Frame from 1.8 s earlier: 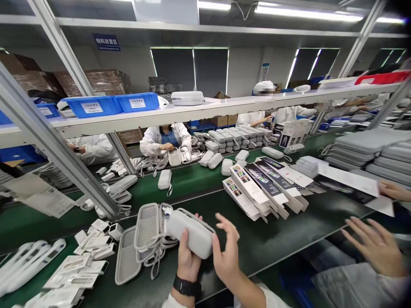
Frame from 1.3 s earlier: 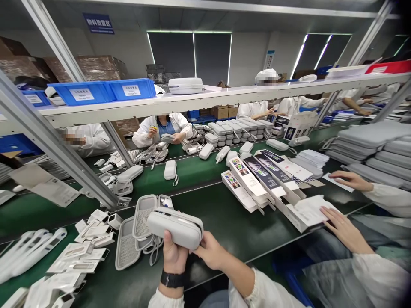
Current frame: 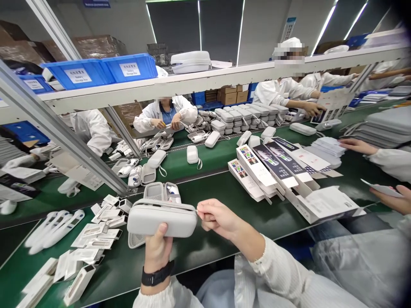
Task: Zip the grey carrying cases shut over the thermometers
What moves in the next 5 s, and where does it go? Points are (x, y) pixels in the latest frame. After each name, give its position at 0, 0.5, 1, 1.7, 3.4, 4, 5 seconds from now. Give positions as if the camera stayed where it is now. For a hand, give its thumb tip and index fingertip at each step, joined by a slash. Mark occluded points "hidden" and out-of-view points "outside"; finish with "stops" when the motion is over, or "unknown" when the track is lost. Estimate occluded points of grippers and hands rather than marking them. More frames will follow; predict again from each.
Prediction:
grey zip carrying case: (162, 219) (192, 220) (202, 219) (179, 194) (216, 160) stops
grey zip carrying case: (141, 176) (141, 176) (141, 176) (141, 176) (215, 235) (206, 304) (200, 236)
left hand: (163, 219)/(154, 206) (198, 243)/(193, 213) (207, 239)/(199, 219) (173, 207)/(173, 200) (205, 220)/(218, 224) (191, 301)/(212, 295) (195, 217)/(203, 220)
right hand: (196, 208)/(204, 217) (202, 209)/(213, 220) (207, 210)/(218, 222) (196, 191)/(194, 191) (237, 254)/(236, 246) (216, 273)/(219, 273) (220, 268)/(224, 270)

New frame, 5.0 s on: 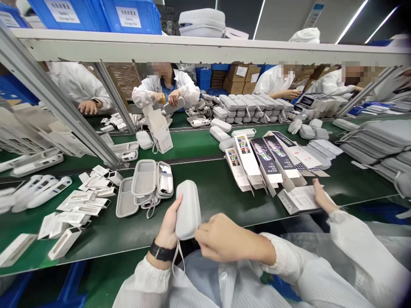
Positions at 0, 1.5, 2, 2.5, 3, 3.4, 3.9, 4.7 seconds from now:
grey zip carrying case: (187, 209) (224, 136) (224, 136) hidden hidden hidden hidden hidden
grey zip carrying case: (153, 179) (151, 178) (165, 173) (140, 191) (139, 195) (133, 199) (148, 202) (185, 195)
left hand: (184, 196)/(192, 200) (145, 191)/(131, 186) (168, 186)/(162, 175) (132, 200)/(144, 186) (130, 208)/(151, 190) (126, 213)/(142, 195) (159, 212)/(155, 201) (183, 193)/(183, 192)
right hand: (202, 242)/(205, 244) (167, 185)/(172, 177) (176, 177)/(177, 167) (184, 195)/(180, 187) (165, 208)/(167, 216) (165, 208)/(166, 220) (185, 199)/(194, 208) (193, 197)/(191, 185)

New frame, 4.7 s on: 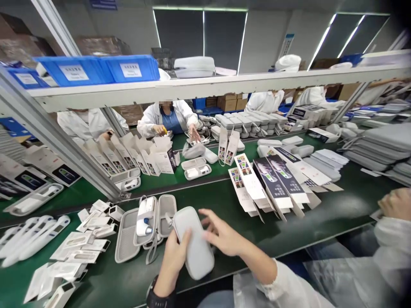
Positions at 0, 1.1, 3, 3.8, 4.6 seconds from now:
grey zip carrying case: (193, 242) (212, 172) stops
grey zip carrying case: (196, 169) (204, 158) (195, 282) (160, 176) (212, 167)
grey zip carrying case: (127, 181) (127, 181) (127, 181) (127, 181) (174, 212)
left hand: (189, 227)/(190, 223) (185, 242)/(191, 242) (214, 276)/(203, 249) (187, 234)/(179, 214) (174, 220)/(191, 217)
right hand: (202, 231)/(198, 215) (213, 157)/(213, 158) (202, 237)/(213, 250) (169, 176)/(173, 178) (203, 193)/(201, 197)

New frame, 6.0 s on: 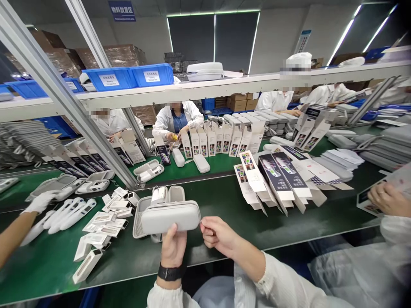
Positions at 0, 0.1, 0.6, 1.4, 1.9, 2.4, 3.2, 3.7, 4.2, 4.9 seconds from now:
grey zip carrying case: (171, 217) (172, 217) (188, 216) (205, 240) (184, 189) (202, 157) stops
grey zip carrying case: (167, 195) (167, 195) (167, 195) (167, 195) (167, 195) (164, 198) (177, 238) (186, 248) (196, 260) (189, 224)
left hand: (174, 222)/(167, 208) (172, 222)/(168, 208) (178, 230)/(170, 215) (209, 269)/(208, 246) (175, 220)/(173, 228) (162, 218)/(151, 212) (173, 232)/(176, 228) unknown
right hand: (201, 221)/(206, 230) (198, 223)/(201, 235) (209, 218)/(215, 227) (204, 229)/(211, 234) (188, 187)/(190, 186) (181, 202)/(184, 197) (197, 210)/(191, 218) (193, 261)/(188, 256) (209, 251)/(213, 256) (206, 253)/(212, 257)

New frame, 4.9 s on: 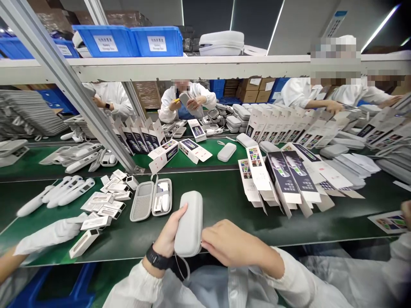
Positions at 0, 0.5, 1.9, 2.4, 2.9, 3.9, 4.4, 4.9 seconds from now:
grey zip carrying case: (189, 223) (195, 221) (220, 157) stops
grey zip carrying case: (152, 198) (152, 198) (147, 196) (168, 199) (171, 208) (146, 225) (184, 242) (180, 181)
left hand: (190, 205)/(195, 213) (198, 203)/(200, 211) (171, 205)/(163, 197) (182, 231)/(185, 245) (170, 209)/(173, 200) (160, 217)/(155, 206) (199, 246)/(196, 228) (180, 182)/(178, 182)
right hand: (202, 248)/(208, 252) (211, 217)/(215, 224) (198, 184)/(200, 185) (192, 192)/(190, 194) (209, 197)/(200, 195) (194, 205)/(202, 216) (191, 218)/(203, 228) (191, 180)/(194, 178)

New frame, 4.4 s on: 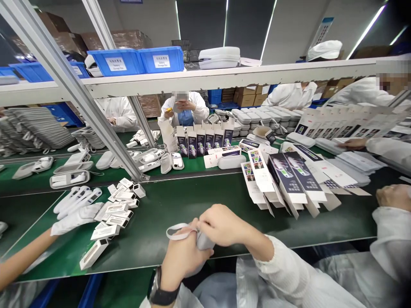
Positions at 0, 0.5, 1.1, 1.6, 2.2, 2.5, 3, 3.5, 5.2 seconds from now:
grey zip carrying case: (203, 237) (193, 183) (238, 158) (238, 158) (238, 158) (238, 158) (238, 158) (238, 158) hidden
grey zip carrying case: (171, 163) (171, 163) (184, 152) (199, 171) (210, 243) (173, 222) (156, 236) (158, 232) (196, 191)
left hand: (209, 249)/(205, 231) (186, 187)/(183, 187) (181, 162)/(183, 164) (181, 188)/(179, 195) (191, 218)/(184, 209) (162, 205)/(167, 199) (158, 209)/(166, 201) (163, 215)/(156, 205) (201, 228)/(198, 215)
right hand: (200, 220)/(213, 229) (197, 184)/(199, 182) (202, 196)/(201, 200) (209, 182)/(198, 185) (197, 210)/(196, 208) (196, 215)/(192, 217) (187, 223)/(183, 224) (197, 209)/(201, 216) (206, 203)/(216, 212)

